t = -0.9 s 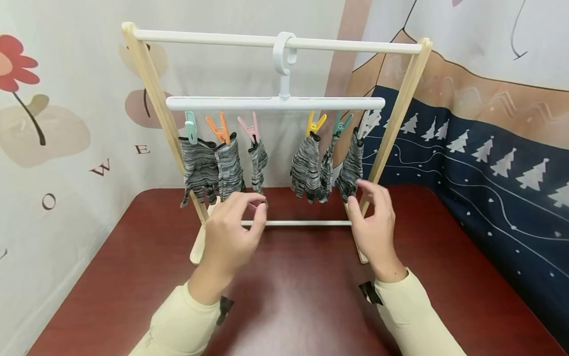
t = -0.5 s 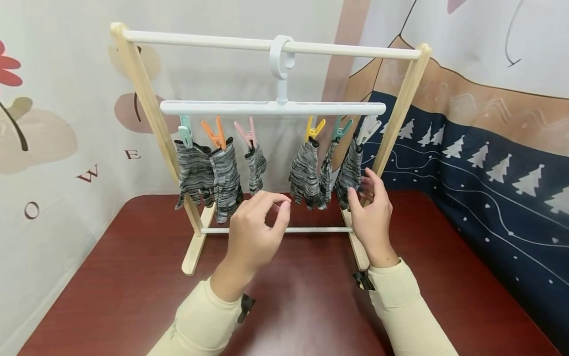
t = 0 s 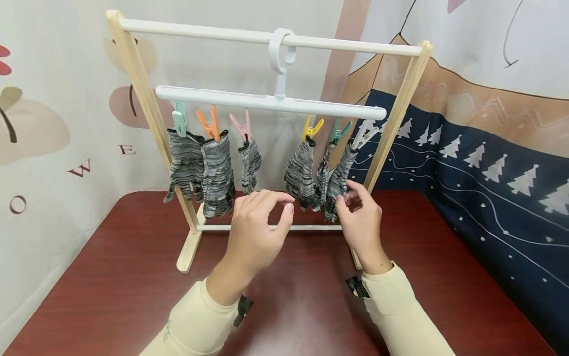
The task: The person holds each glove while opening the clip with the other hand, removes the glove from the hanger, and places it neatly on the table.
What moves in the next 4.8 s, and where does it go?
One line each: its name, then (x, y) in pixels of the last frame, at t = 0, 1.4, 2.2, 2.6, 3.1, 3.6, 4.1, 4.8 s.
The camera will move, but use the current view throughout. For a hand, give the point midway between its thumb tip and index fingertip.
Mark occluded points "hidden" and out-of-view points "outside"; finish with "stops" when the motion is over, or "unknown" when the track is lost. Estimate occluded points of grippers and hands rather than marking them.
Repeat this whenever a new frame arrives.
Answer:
grey striped knit glove: (338, 184) (305, 224) (303, 229) (302, 235) (299, 240) (296, 248) stops
white clothes peg: (365, 134) (365, 134) (323, 179) (319, 182) (320, 187) (320, 190) (321, 191) (316, 188)
left hand: (284, 204) (297, 215) (290, 204) (293, 210) (297, 208) stops
right hand: (334, 188) (308, 225) (312, 168) (313, 188) (310, 181) (310, 176) stops

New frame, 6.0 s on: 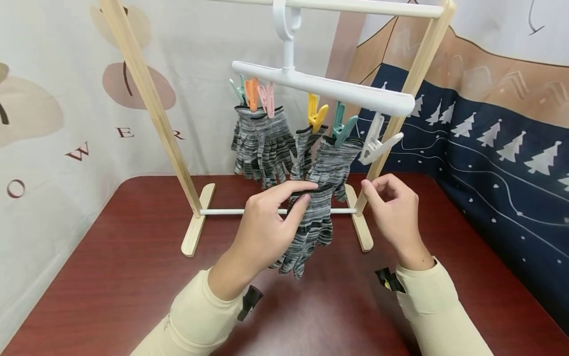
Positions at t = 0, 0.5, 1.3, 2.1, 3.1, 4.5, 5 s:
grey striped knit glove: (308, 231) (308, 233) (306, 236) (263, 244) (222, 258) stops
left hand: (306, 192) (307, 193) (307, 195) (252, 202) (216, 224) (237, 196) (237, 172)
right hand: (360, 186) (365, 195) (355, 201) stops

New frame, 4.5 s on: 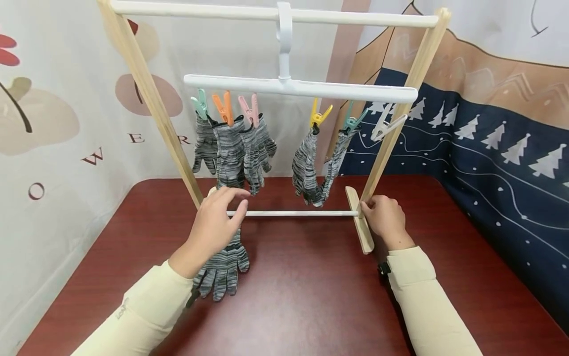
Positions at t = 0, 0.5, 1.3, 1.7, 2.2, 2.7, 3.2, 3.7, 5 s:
grey striped knit glove: (335, 164) (335, 164) (335, 164) (337, 156) (335, 166) (328, 183) (323, 181) (321, 181) (312, 190)
left hand: (239, 198) (238, 176) (334, 173) (329, 163) (313, 180) (303, 197) (300, 203) (297, 204) (302, 186)
right hand: (356, 205) (357, 205) (356, 206) (356, 205) (356, 206) (356, 206) (356, 183) (329, 180) (322, 185)

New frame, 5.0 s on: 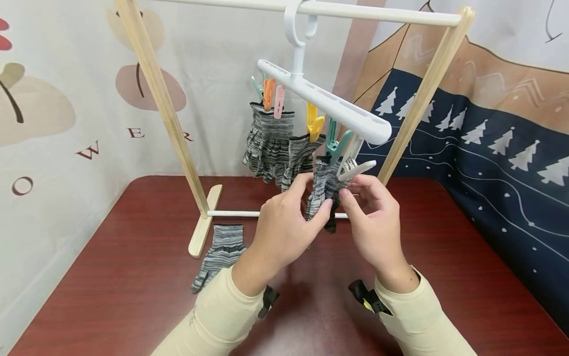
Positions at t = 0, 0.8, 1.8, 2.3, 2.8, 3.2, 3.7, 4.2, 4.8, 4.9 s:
grey striped knit glove: (324, 192) (318, 195) (323, 196) (323, 197) (323, 197) (322, 196) (324, 198) (322, 199) (325, 203) (326, 204)
teal clothes peg: (335, 144) (335, 144) (335, 144) (335, 144) (330, 152) (326, 151) (324, 152) (323, 153) (330, 152) (330, 153)
left hand: (316, 189) (315, 203) (317, 211) (315, 214) (314, 213) (314, 213) (315, 214) (315, 212) (315, 221) (315, 221)
right hand: (336, 188) (325, 196) (342, 174) (336, 155) (332, 145) (321, 142) (316, 155) (318, 144) (324, 141) (324, 141)

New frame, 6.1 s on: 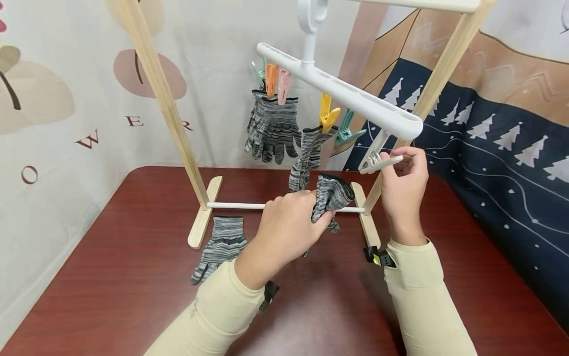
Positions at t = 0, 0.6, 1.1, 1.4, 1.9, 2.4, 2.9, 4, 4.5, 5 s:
grey striped knit glove: (331, 199) (332, 201) (332, 225) (315, 238) (290, 248) (282, 255) (278, 258) (282, 262) stops
grey striped knit glove: (307, 156) (307, 156) (307, 156) (307, 156) (307, 156) (307, 156) (307, 156) (307, 156) (316, 155) (318, 157)
left hand: (315, 217) (316, 217) (324, 234) (313, 243) (277, 242) (268, 240) (262, 246) (292, 169) (301, 151) (299, 158)
right hand: (381, 153) (372, 176) (371, 186) (369, 187) (369, 186) (370, 186) (369, 186) stops

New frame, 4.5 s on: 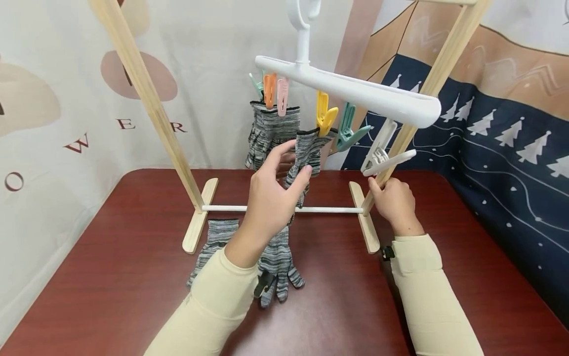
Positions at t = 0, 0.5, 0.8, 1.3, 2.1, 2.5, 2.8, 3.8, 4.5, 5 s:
grey striped knit glove: (306, 161) (308, 164) (305, 165) (310, 168) (302, 172) (298, 173) (302, 176) (316, 183) (321, 187) (324, 187)
left hand: (296, 153) (293, 161) (293, 163) (298, 169) (295, 180) (295, 181) (300, 174) (304, 173) (305, 174) (309, 179)
right hand: (367, 187) (364, 188) (378, 176) (345, 128) (303, 112) (305, 107) (312, 96) (336, 109) (382, 180) (366, 185)

